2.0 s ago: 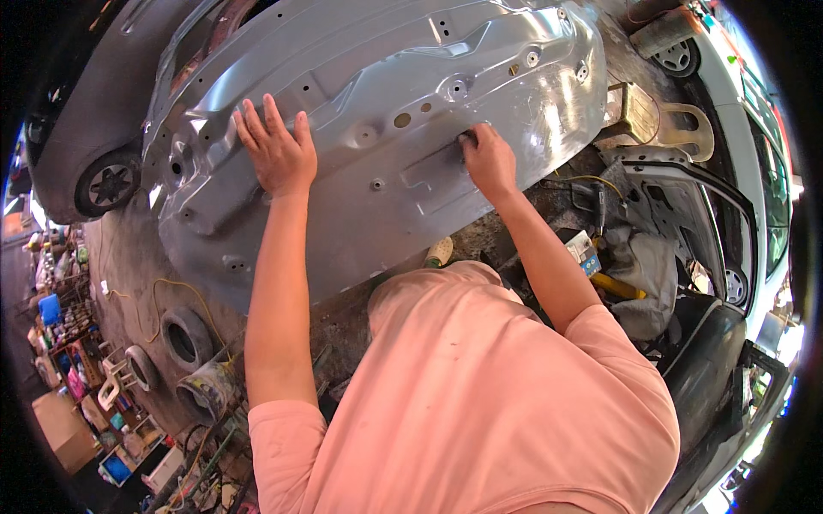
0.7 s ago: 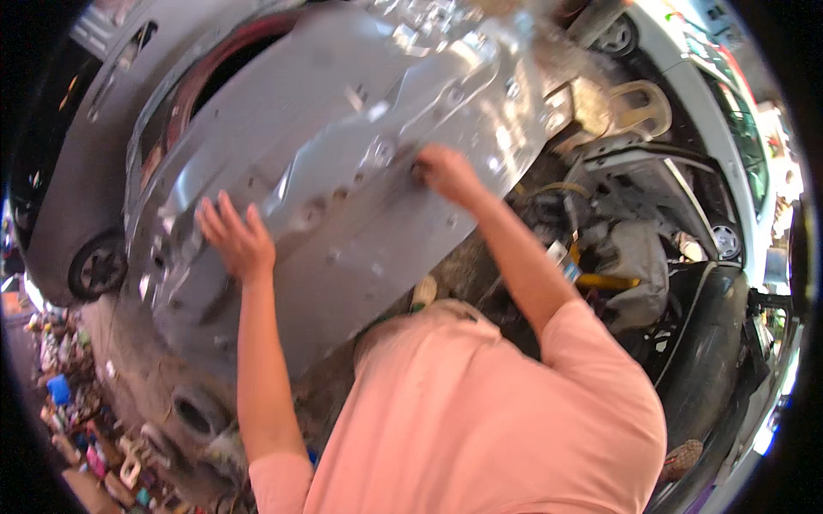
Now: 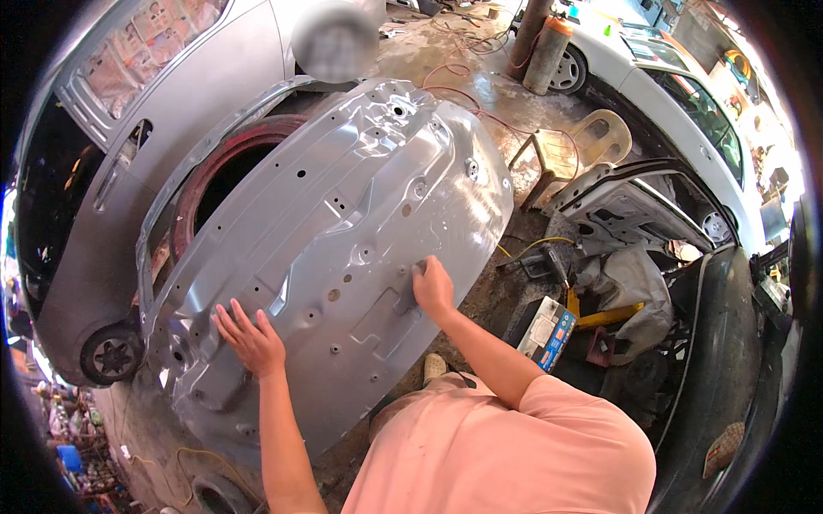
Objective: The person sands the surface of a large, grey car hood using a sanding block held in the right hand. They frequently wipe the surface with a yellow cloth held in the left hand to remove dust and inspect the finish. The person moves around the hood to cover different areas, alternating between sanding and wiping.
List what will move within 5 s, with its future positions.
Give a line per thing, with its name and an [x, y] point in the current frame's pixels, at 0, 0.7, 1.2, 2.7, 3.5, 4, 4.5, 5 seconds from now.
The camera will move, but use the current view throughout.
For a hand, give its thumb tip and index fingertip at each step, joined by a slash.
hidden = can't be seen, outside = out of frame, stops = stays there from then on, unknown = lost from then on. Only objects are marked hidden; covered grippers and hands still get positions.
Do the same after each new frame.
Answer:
black sandpaper piece: [420, 267] [406, 287] [422, 275] [429, 242] [443, 184] hidden hidden hidden
left hand: [256, 313]/[230, 301] [258, 311]/[233, 299] [258, 312]/[230, 300] [254, 317]/[228, 304] [258, 314]/[232, 300] [280, 308]/[255, 294] [468, 198]/[464, 171] [369, 354]/[357, 330]
right hand: [412, 272]/[420, 271] [419, 291]/[404, 277] [437, 274]/[424, 260] [438, 244]/[429, 234] [446, 191]/[440, 182] [385, 299]/[374, 290] [397, 314]/[396, 304] [390, 349]/[387, 339]

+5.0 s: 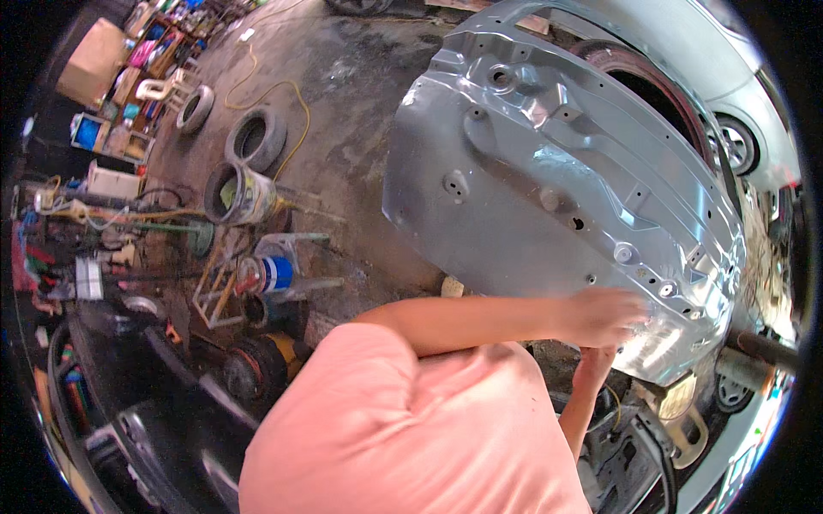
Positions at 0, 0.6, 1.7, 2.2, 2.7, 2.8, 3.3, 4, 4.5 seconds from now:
black sandpaper piece: hidden [465, 265] [331, 186] [337, 186] [274, 200] [264, 203] [225, 215] [264, 164] hidden
yellow cloth: [229, 193] [229, 193] hidden [201, 193] [224, 199] [223, 195] [186, 198] [212, 153] [285, 143]
left hand: [626, 332]/[641, 315] [457, 273]/[457, 259] [258, 196]/[256, 201] [190, 191]/[200, 191] [216, 185]/[224, 190] [212, 183]/[220, 190] [182, 195]/[197, 190] [217, 156]/[227, 150] [296, 131]/[318, 131]
right hand: [593, 326]/[599, 319] [472, 264]/[471, 258] [334, 182]/[346, 181] [340, 189]/[349, 187] [294, 203]/[277, 186] [263, 211]/[243, 203] [243, 215]/[241, 212] [263, 155]/[267, 148] [323, 151]/[319, 148]

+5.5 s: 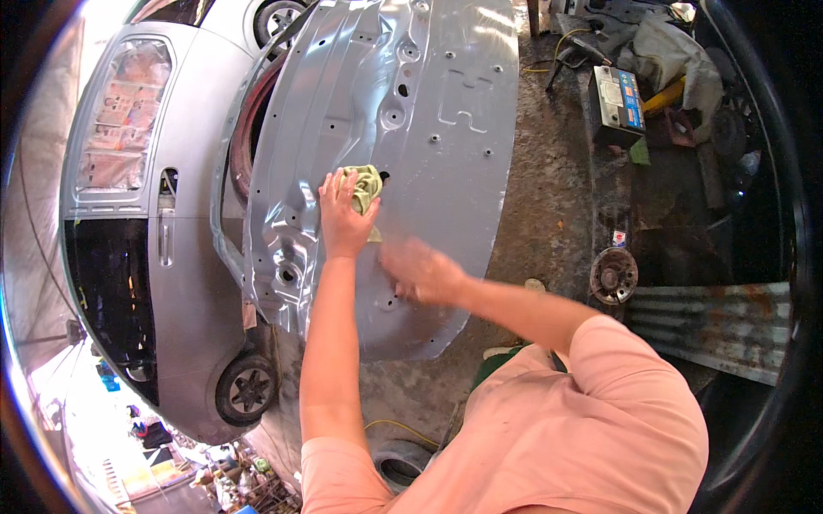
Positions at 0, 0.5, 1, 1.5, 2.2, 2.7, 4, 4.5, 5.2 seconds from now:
black sandpaper piece: hidden hidden hidden hidden [476, 250] [496, 165] [482, 117] [484, 107] [509, 119]
yellow cloth: [364, 188] [350, 218] [347, 224] [344, 227] [346, 222] [344, 198] [368, 117] [374, 110] [397, 100]
left hand: [374, 203]/[351, 173] [365, 229]/[339, 201] [361, 231]/[333, 208] [359, 230]/[331, 208] [360, 228]/[331, 205] [357, 201]/[326, 182] [380, 123]/[353, 101] [385, 115]/[357, 95] [411, 122]/[392, 86]
right hand: [397, 264]/[389, 231] [403, 208]/[410, 173] [421, 228]/[439, 192] [425, 267]/[443, 235] [443, 279]/[455, 246] [491, 142]/[490, 123] [475, 141]/[483, 116] [485, 112]/[493, 90] [511, 115]/[521, 112]

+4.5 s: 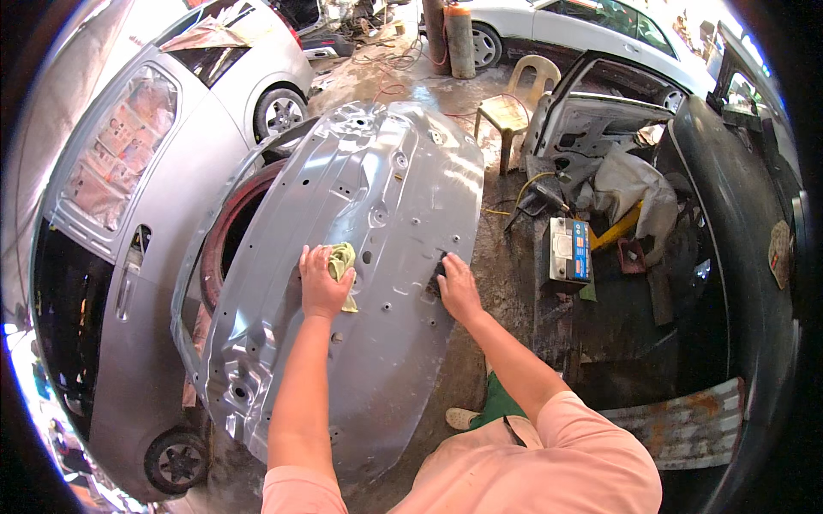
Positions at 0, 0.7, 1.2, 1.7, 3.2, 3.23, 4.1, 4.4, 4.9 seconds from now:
black sandpaper piece: [440, 271] [462, 281] [436, 312] [459, 250] [445, 273] [453, 260] [468, 205] [472, 189] [475, 164]
yellow cloth: [341, 265] [362, 262] [348, 248] [361, 245] [354, 240] [359, 238] [362, 228] [367, 202] [380, 186]
left hand: [350, 271]/[328, 247] [371, 283]/[360, 248] [346, 248]/[340, 231] [369, 267]/[353, 223] [363, 252]/[348, 220] [364, 250]/[350, 218] [366, 241]/[353, 208] [370, 216]/[359, 182] [385, 203]/[378, 168]
right hand: [440, 276]/[451, 255] [464, 279]/[474, 275] [437, 323]/[440, 291] [442, 280]/[457, 257] [438, 289]/[455, 266] [443, 275]/[460, 253] [459, 250]/[464, 227] [463, 206]/[470, 189] [462, 176]/[473, 163]

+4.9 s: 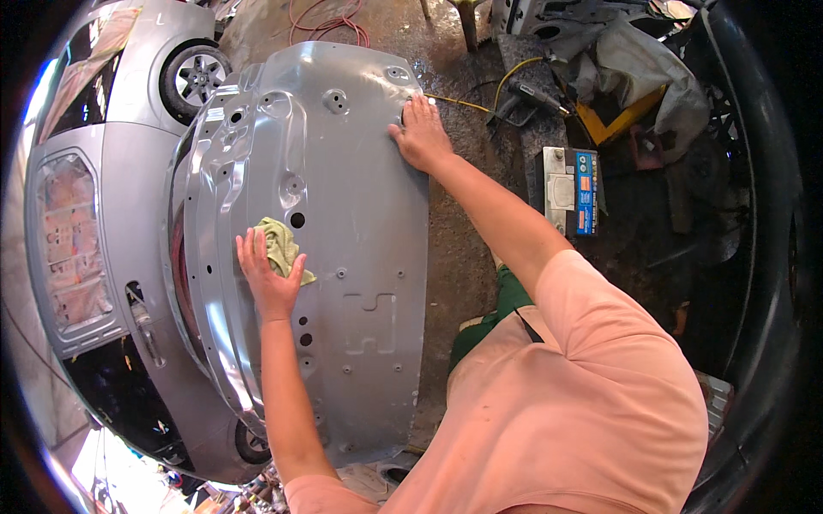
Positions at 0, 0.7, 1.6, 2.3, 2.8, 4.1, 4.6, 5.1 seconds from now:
black sandpaper piece: [405, 117] [350, 217] hidden hidden hidden hidden [318, 101] [304, 105]
yellow cloth: [279, 247] [288, 215] [276, 291] [275, 295] [277, 299] [278, 260] [288, 158] [284, 145]
left hand: [297, 256]/[264, 231] [290, 224]/[275, 207] [288, 300]/[260, 285] [287, 305]/[259, 288] [287, 308]/[260, 292] [307, 269]/[290, 253] [291, 156]/[283, 145] [289, 155]/[278, 137]
right hand: [389, 145]/[403, 114] [332, 245]/[328, 207] [351, 167]/[353, 132] [360, 232]/[353, 192] [378, 221]/[382, 181] [391, 128]/[403, 99] [313, 145]/[302, 116] [275, 102]/[273, 83]

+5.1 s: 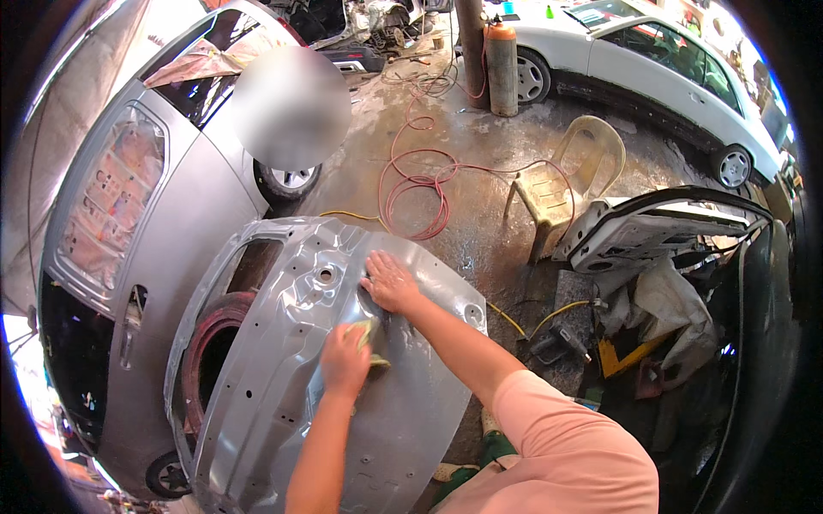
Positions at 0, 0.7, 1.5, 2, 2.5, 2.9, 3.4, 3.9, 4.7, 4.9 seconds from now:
black sandpaper piece: [392, 306] [374, 299] hidden hidden hidden hidden [451, 321] [467, 302] [466, 325] [465, 314]
yellow cloth: [365, 339] [315, 402] [316, 402] [314, 400] stops
left hand: [365, 349]/[364, 331] [333, 421]/[319, 405] [334, 419]/[320, 401] [330, 421]/[316, 403] [327, 419]/[314, 402] [323, 419]/[312, 401] [317, 419]/[308, 402] stops
right hand: [368, 284]/[373, 262] [366, 312]/[368, 285] [360, 270]/[368, 249] [377, 261]/[385, 241] [403, 261]/[411, 241] [455, 302]/[471, 284] [429, 328]/[449, 305] [457, 305]/[473, 291] [463, 337]/[463, 324] [458, 330]/[462, 316]

